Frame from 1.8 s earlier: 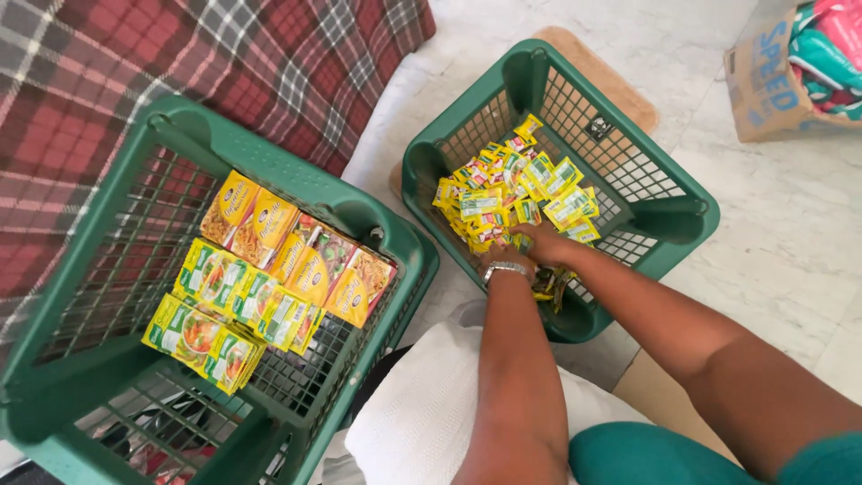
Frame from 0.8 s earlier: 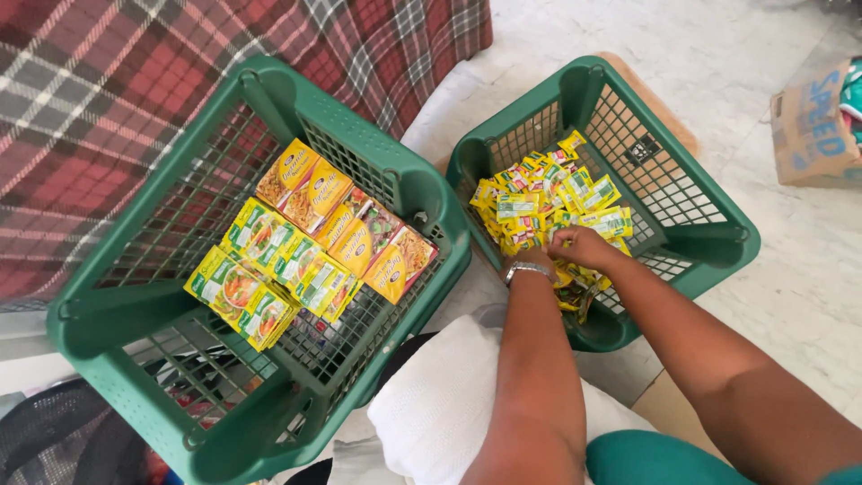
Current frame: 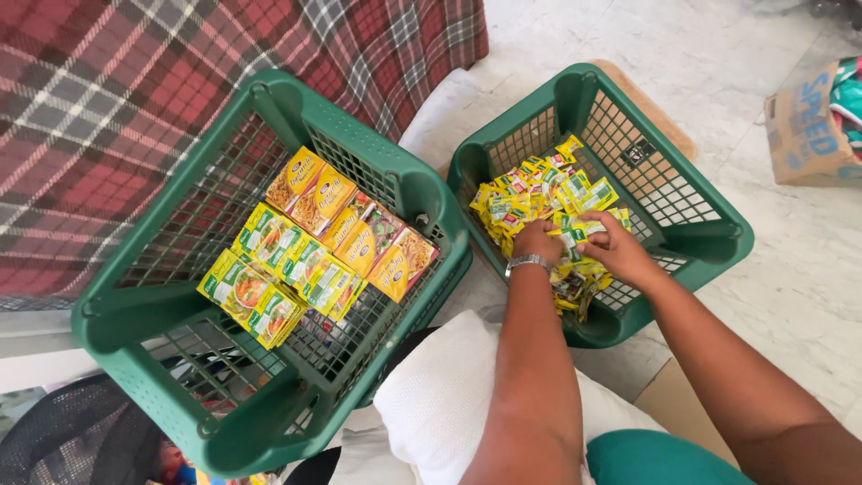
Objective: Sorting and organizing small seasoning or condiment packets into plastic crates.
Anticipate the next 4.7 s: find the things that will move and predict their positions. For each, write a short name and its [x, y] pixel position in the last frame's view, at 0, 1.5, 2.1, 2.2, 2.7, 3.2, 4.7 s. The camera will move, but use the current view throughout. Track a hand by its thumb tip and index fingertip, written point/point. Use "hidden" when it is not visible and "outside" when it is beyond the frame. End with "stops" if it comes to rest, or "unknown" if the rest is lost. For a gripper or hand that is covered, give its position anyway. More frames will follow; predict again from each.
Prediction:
yellow-green Knorr seasoning packet: [579, 238] [400, 292] [247, 276] [260, 274] [284, 279] [267, 301] [267, 309]
left hand: [563, 239]/[553, 226] [343, 339]/[345, 318] [227, 328]/[226, 320] [236, 324]/[233, 317] [271, 314]/[272, 306] [260, 327]/[253, 324] [266, 308]/[249, 325]
right hand: [578, 250]/[580, 223] [417, 320]/[410, 297] [224, 282]/[218, 269] [242, 278]/[237, 264] [281, 291]/[265, 275] [270, 320]/[238, 315] [283, 318]/[257, 306]

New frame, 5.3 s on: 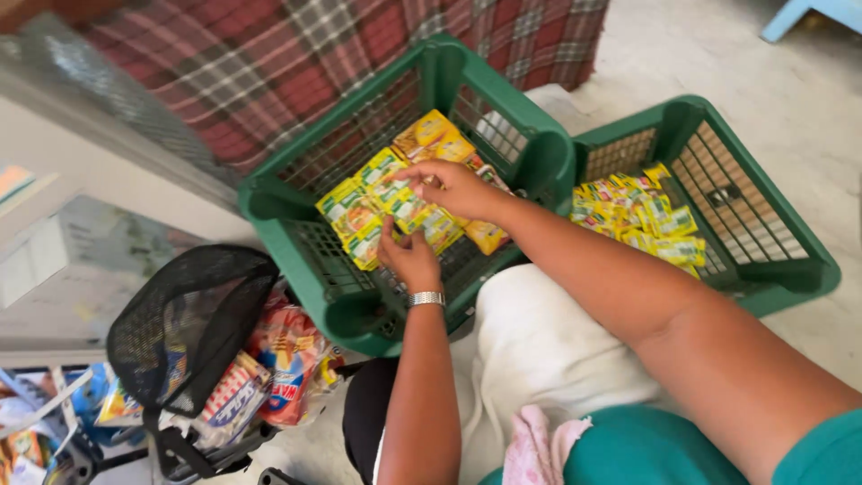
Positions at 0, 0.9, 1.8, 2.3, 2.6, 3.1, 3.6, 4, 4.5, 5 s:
yellow and brown seasoning mix packet: hidden hidden hidden [644, 261] [658, 248] [678, 211] [695, 191] [703, 182] [551, 200] [464, 192]
left hand: [415, 234]/[384, 222] [762, 219]/[766, 201] [639, 264]/[633, 248] [633, 244]/[629, 245] [638, 230]/[641, 222] [664, 198]/[659, 187] [682, 174]/[679, 162] [691, 173]/[695, 145] [537, 201]/[530, 179] [447, 208]/[433, 197]
right hand: [413, 193]/[396, 178] [674, 242]/[664, 226] [630, 276]/[628, 271] [674, 246]/[665, 246] [696, 242]/[690, 238] [724, 213]/[726, 202] [738, 197]/[756, 184] [747, 190]/[776, 166] [612, 218]/[606, 195] [499, 202]/[488, 180]

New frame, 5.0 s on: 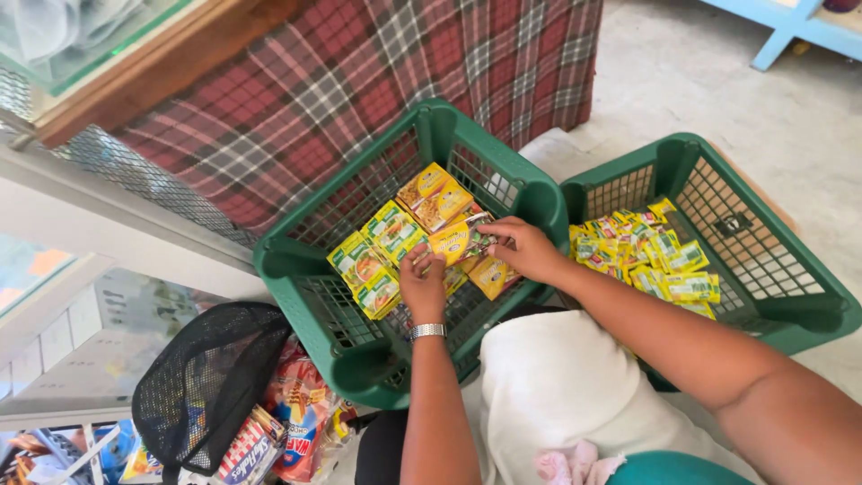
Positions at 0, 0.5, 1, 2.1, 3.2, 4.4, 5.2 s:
yellow and brown seasoning mix packet: [461, 238] [452, 228] [453, 221] [459, 207] stops
left hand: [442, 257]/[428, 247] [446, 261]/[432, 242] [461, 261]/[441, 236] [459, 262]/[449, 251] [695, 266]/[688, 256] [654, 313]/[645, 304] [652, 315]/[653, 305]
right hand: [490, 251]/[478, 230] [483, 241]/[469, 222] [490, 250]/[474, 219] [490, 233]/[474, 224] [692, 265]/[679, 250] [678, 331]/[662, 307] [689, 314]/[679, 310]

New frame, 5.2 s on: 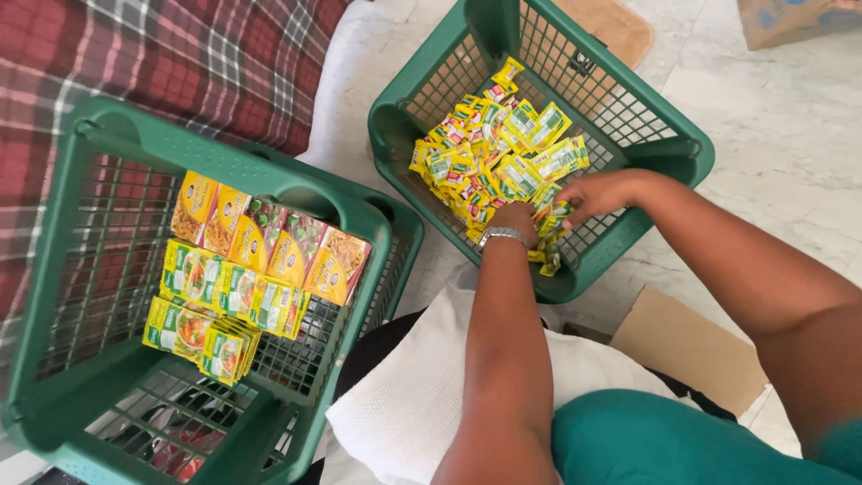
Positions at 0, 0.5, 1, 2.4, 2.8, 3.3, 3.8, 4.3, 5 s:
yellow-green Knorr seasoning packet: [550, 210] [546, 208] [561, 164] [302, 289] [168, 326] [211, 302] [259, 293] [258, 297] [247, 290]
left hand: [535, 234]/[534, 218] [536, 228]/[529, 209] [543, 167]/[533, 156] [233, 406]/[227, 381] [125, 462]/[107, 444] [189, 397]/[168, 390] [235, 381]/[225, 372] [265, 384]/[239, 375] [246, 386]/[214, 378]
right hand: [565, 229]/[556, 222] [562, 209]/[556, 209] [597, 167]/[573, 173] [289, 383]/[289, 366] [122, 416]/[106, 406] [180, 350]/[171, 351] [234, 332]/[228, 332] [269, 335]/[258, 334] [156, 405]/[148, 389]

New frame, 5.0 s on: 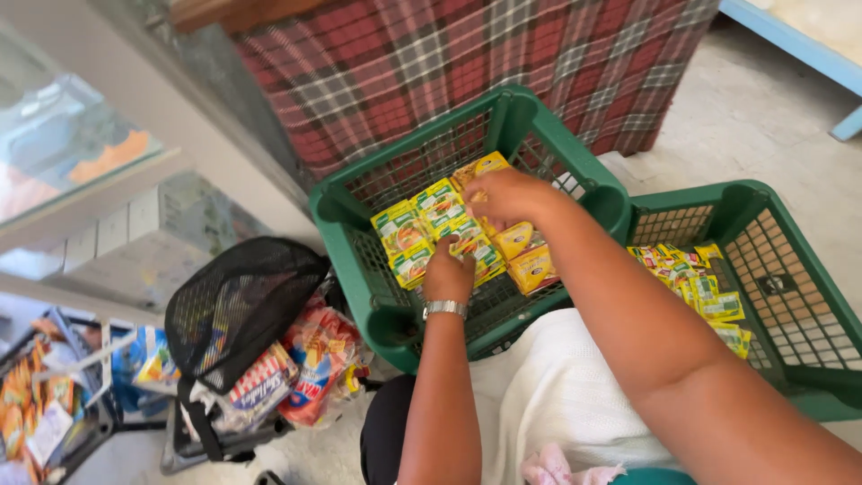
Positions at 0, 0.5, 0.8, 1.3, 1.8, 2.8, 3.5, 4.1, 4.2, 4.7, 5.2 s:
yellow-green Knorr seasoning packet: hidden hidden hidden hidden hidden hidden [674, 325] [711, 309] [726, 303] [752, 277] [634, 268]
left hand: [469, 259]/[454, 239] [555, 251]/[549, 230] [737, 280]/[737, 256] [697, 333]/[690, 315] [664, 338]/[664, 323] [690, 359]/[674, 339] [676, 325]/[674, 311] [714, 302]/[701, 284] [736, 291]/[720, 272] [768, 273]/[773, 231] [640, 272]/[633, 235]
right hand: [474, 211]/[468, 202] [691, 250]/[679, 238] [721, 300]/[709, 290] [697, 320]/[693, 311] [663, 320]/[676, 304] [670, 339]/[664, 331] [690, 324]/[681, 317] [740, 311]/[735, 309] [755, 305]/[748, 302] [789, 283]/[788, 283] [683, 300]/[672, 286]

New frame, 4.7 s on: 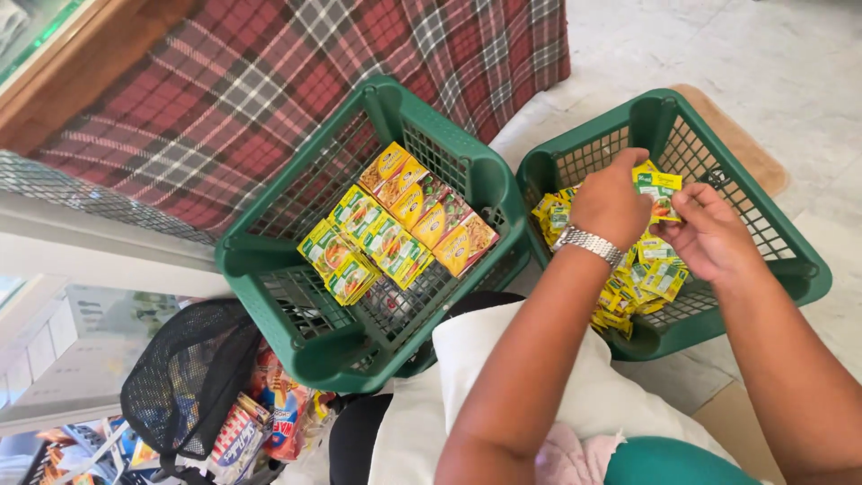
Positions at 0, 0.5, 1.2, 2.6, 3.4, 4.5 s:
yellow-green Knorr seasoning packet: [655, 197] [531, 231] [401, 252] [409, 268] [395, 258] [395, 258]
left hand: [646, 200]/[640, 154] [508, 251]/[492, 214] [390, 283]/[370, 268] [390, 293]/[376, 274] [430, 270]/[423, 246] [608, 272]/[598, 265]
right hand: [682, 197]/[683, 196] [569, 258]/[557, 246] [421, 279]/[396, 256] [426, 286]/[405, 261] [547, 257]/[535, 245] [640, 280]/[645, 254]

